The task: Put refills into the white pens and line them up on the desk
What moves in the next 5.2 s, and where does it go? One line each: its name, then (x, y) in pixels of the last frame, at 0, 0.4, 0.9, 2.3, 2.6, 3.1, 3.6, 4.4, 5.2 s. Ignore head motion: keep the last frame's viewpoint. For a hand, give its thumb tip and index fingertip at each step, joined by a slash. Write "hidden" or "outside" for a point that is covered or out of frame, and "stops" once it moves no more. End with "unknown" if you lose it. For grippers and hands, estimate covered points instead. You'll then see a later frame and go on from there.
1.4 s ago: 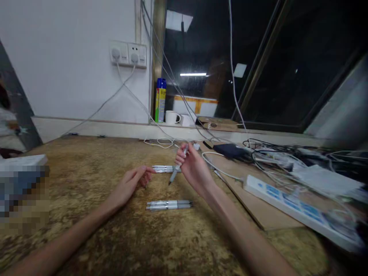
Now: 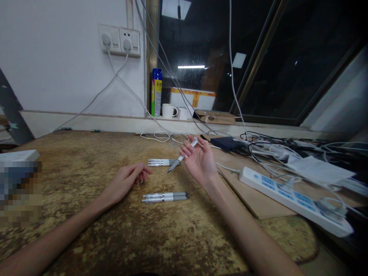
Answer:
white pen with grey grip: (182, 157) (181, 158) (181, 157) (175, 160) (155, 173) (162, 181) (164, 190) stops
left hand: (145, 165)/(150, 175) (146, 165)/(151, 175) (146, 166)/(151, 176) (147, 166)/(152, 161) (153, 174)/(156, 166) (151, 180)/(153, 180) (151, 192)/(153, 191) (153, 188)/(156, 190) (145, 172)/(147, 170)
right hand: (197, 137)/(194, 138) (196, 136)/(192, 138) (196, 135)/(189, 138) (169, 151)/(168, 146) (157, 172)/(155, 173) (175, 183)/(173, 184) (177, 190)/(174, 191) (176, 188)/(175, 191) (183, 171)/(181, 172)

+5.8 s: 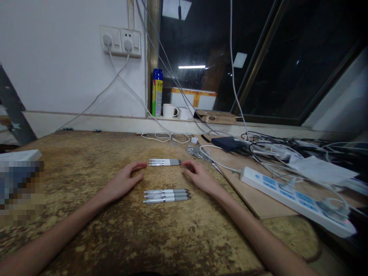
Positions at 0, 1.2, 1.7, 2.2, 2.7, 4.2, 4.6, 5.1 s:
white pen with grey grip: (165, 164) (165, 163) (159, 170) (159, 172) (163, 172) (165, 167) stops
left hand: (146, 173)/(148, 166) (150, 169)/(148, 161) (154, 174)/(158, 171) (155, 176)/(158, 172) (153, 173)/(154, 178) (161, 172)/(159, 172) (161, 172)/(159, 172) (161, 173)/(164, 168)
right hand: (185, 171)/(182, 166) (182, 166)/(182, 163) (176, 170)/(174, 167) (173, 176)/(170, 177) (182, 174)/(174, 178) (183, 169)/(176, 172) (184, 170)/(175, 171) (171, 172)/(168, 169)

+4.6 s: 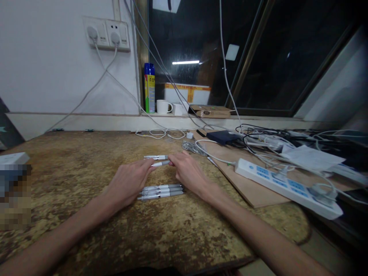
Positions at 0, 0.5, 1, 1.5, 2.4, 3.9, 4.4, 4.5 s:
white pen with grey grip: (158, 164) (157, 166) (157, 166) (158, 165) (158, 165) (149, 161) stops
left hand: (154, 168)/(153, 169) (154, 169)/(158, 164) (155, 169)/(159, 166) (156, 169)/(160, 165) (153, 167)/(156, 167) (148, 165)/(158, 161) (152, 167)/(160, 161) (151, 165)/(158, 156)
right hand: (178, 166)/(169, 167) (165, 168)/(162, 166) (164, 166)/(162, 170) (162, 169)/(161, 163) (165, 168)/(163, 164) (177, 154)/(174, 154) (169, 157)/(168, 166) (171, 155)/(171, 164)

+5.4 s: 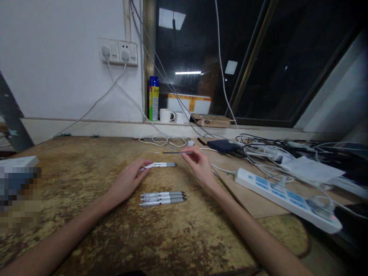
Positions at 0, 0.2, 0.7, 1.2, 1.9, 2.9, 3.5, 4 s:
right hand: (183, 155)/(181, 153) (183, 155)/(181, 153) (186, 151)/(183, 158) (187, 151)/(184, 160) (180, 158)/(179, 157) (184, 154)/(180, 165) (180, 158)/(178, 157) (184, 153)/(182, 165)

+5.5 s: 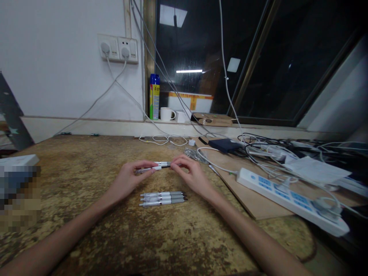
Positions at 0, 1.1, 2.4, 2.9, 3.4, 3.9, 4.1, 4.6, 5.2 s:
left hand: (156, 170)/(159, 167) (151, 166)/(155, 165) (158, 173)/(161, 170) (158, 174)/(160, 170) (159, 172)/(162, 170) (160, 173)/(162, 170) (159, 172)/(162, 169) (159, 173)/(161, 175) (151, 161)/(156, 165)
right hand: (172, 166)/(170, 170) (179, 159)/(176, 158) (171, 166)/(168, 165) (171, 165)/(166, 168) (168, 169)/(166, 166) (170, 166)/(166, 165) (171, 165)/(166, 166) (169, 167)/(164, 166) (165, 169)/(160, 166)

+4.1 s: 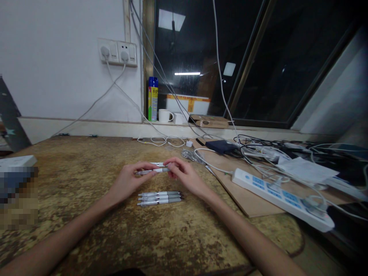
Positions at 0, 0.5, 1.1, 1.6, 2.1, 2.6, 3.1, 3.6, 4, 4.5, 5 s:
white pen with grey grip: (156, 170) (157, 173) (147, 167) (154, 163) (180, 160) stops
left hand: (157, 172)/(160, 169) (156, 173)/(158, 175) (149, 162)/(154, 165) (154, 167)/(159, 173) (148, 165)/(153, 170) (147, 170)/(148, 174) (147, 171)/(149, 175) stops
right hand: (168, 166)/(164, 167) (167, 167)/(162, 166) (162, 169)/(158, 167) (162, 149)/(158, 154) (197, 143)/(195, 152) (193, 143)/(193, 151) (192, 142)/(193, 151) (194, 141)/(194, 151) (192, 142)/(194, 151) (192, 142)/(191, 147) (192, 142)/(190, 147)

